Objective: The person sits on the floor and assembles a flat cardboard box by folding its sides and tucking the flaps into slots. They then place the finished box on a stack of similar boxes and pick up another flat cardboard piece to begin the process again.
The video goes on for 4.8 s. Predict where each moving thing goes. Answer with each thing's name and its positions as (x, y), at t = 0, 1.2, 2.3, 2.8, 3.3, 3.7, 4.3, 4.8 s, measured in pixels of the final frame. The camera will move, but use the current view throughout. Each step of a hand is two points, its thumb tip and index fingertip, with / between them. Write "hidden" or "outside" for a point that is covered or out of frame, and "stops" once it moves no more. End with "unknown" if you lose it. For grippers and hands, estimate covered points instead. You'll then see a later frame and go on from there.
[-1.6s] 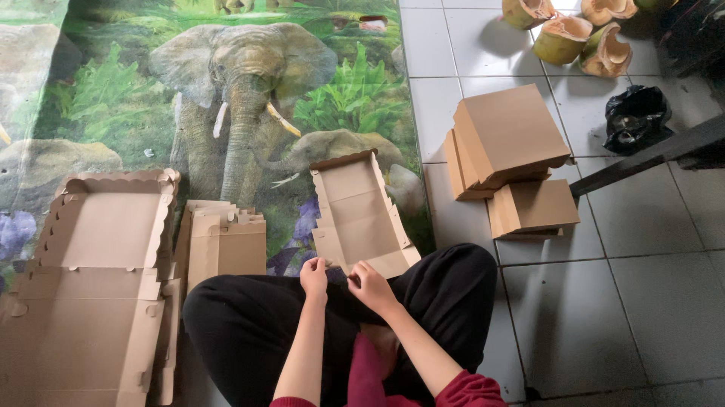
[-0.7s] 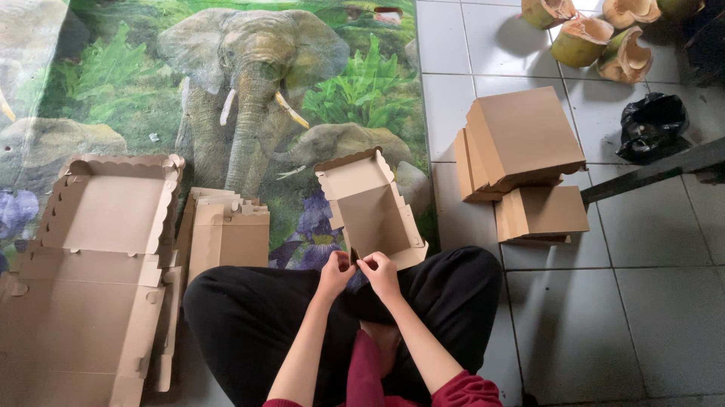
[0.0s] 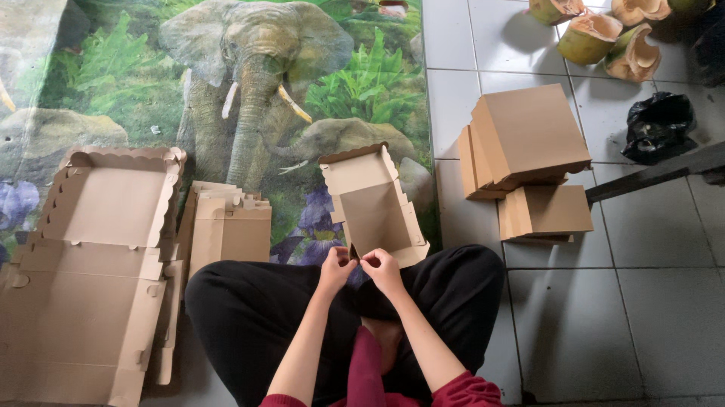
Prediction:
right hand: (362, 263)/(363, 260) (362, 257)/(361, 256) (363, 261)/(362, 254) (362, 259)/(363, 256) (366, 257)/(366, 256) (369, 250)/(370, 247) (366, 251)/(366, 248) (364, 254)/(364, 251)

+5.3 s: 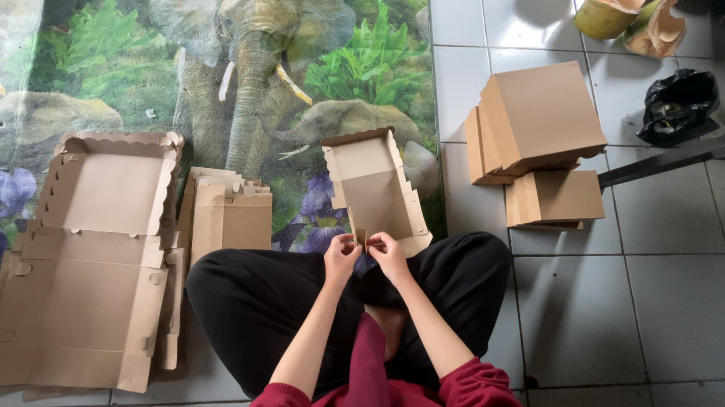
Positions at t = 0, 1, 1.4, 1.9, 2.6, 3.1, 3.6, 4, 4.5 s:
small brown cardboard box with scalloped lid: (373, 190) (370, 191) (369, 191) (369, 189) (369, 190) (359, 190) (345, 191) (339, 188) (347, 189)
left hand: (362, 248)/(352, 238) (355, 239)/(343, 233) (353, 241)/(343, 236) (358, 242)/(350, 237) (322, 238)/(325, 234) (324, 235)/(326, 232) (368, 259)/(366, 253) (356, 254)/(359, 253) (358, 241)/(352, 244)
right hand: (367, 248)/(366, 240) (360, 239)/(356, 234) (357, 246)/(353, 236) (366, 244)/(354, 235) (355, 239)/(360, 245) (394, 217)/(411, 209) (368, 244)/(376, 237) (383, 228)/(389, 223) (369, 242)/(377, 235)

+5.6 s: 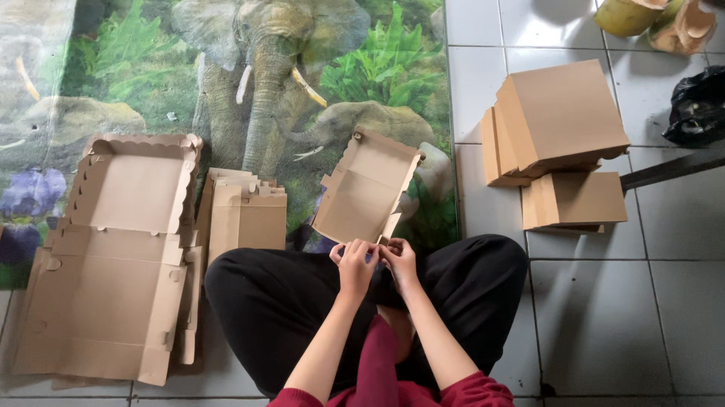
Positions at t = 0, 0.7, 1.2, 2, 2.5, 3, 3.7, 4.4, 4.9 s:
small brown cardboard box with scalloped lid: (365, 190) (362, 188) (362, 188) (371, 198) (373, 196) (372, 195) (370, 205) stops
left hand: (377, 247)/(375, 252) (375, 247)/(376, 244) (374, 248)/(371, 241) (330, 217)/(322, 216) (347, 220)/(340, 217) (342, 209)/(339, 215) stops
right hand: (379, 244)/(389, 241) (378, 243)/(382, 238) (380, 240)/(379, 237) (400, 226)/(415, 225) (329, 188)/(350, 190) (346, 187)/(347, 187) (345, 214)/(346, 211) (340, 211)/(340, 213) (339, 210)/(342, 211)

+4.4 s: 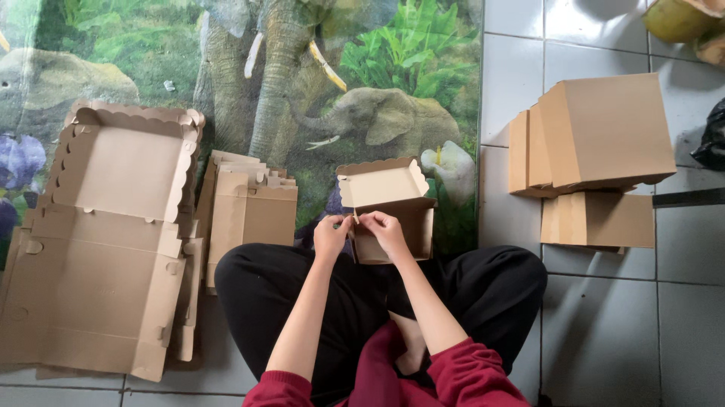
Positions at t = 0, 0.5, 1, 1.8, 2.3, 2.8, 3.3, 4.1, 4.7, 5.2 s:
left hand: (352, 217)/(347, 220) (356, 219)/(353, 221) (352, 221)/(344, 220) (391, 240)/(394, 230) (404, 262)/(418, 239) (405, 267)/(420, 253) (414, 254)/(425, 236) (423, 219)/(424, 209) (422, 229)/(420, 227) (418, 233)/(417, 235)
right hand: (359, 217)/(358, 219) (355, 213)/(357, 213) (396, 218)/(392, 214) (431, 229)/(438, 219) (423, 225)/(427, 222) (419, 227)/(420, 225) (430, 224)/(441, 220) (422, 223)/(428, 213) (419, 221)/(426, 213) (415, 223)/(422, 214)

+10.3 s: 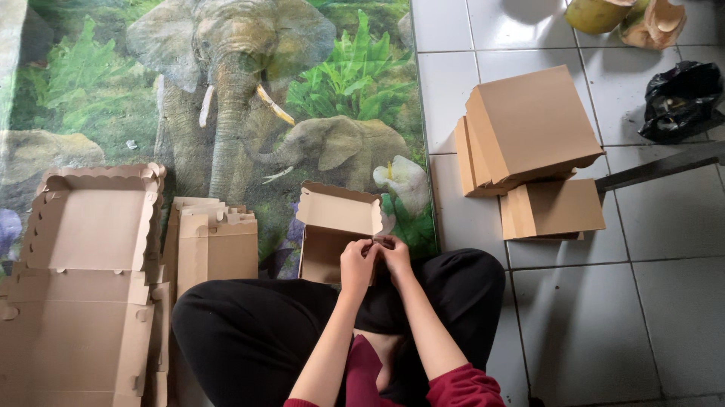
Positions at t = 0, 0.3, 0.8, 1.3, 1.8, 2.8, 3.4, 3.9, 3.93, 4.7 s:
left hand: (376, 245)/(370, 243) (369, 247)/(367, 246) (368, 253)/(365, 253) (368, 253)/(366, 253) (361, 245)/(359, 245) (364, 241)/(363, 244) (362, 246)/(359, 248) (361, 249)/(358, 251) (361, 249)/(358, 251) (368, 252)/(364, 252)

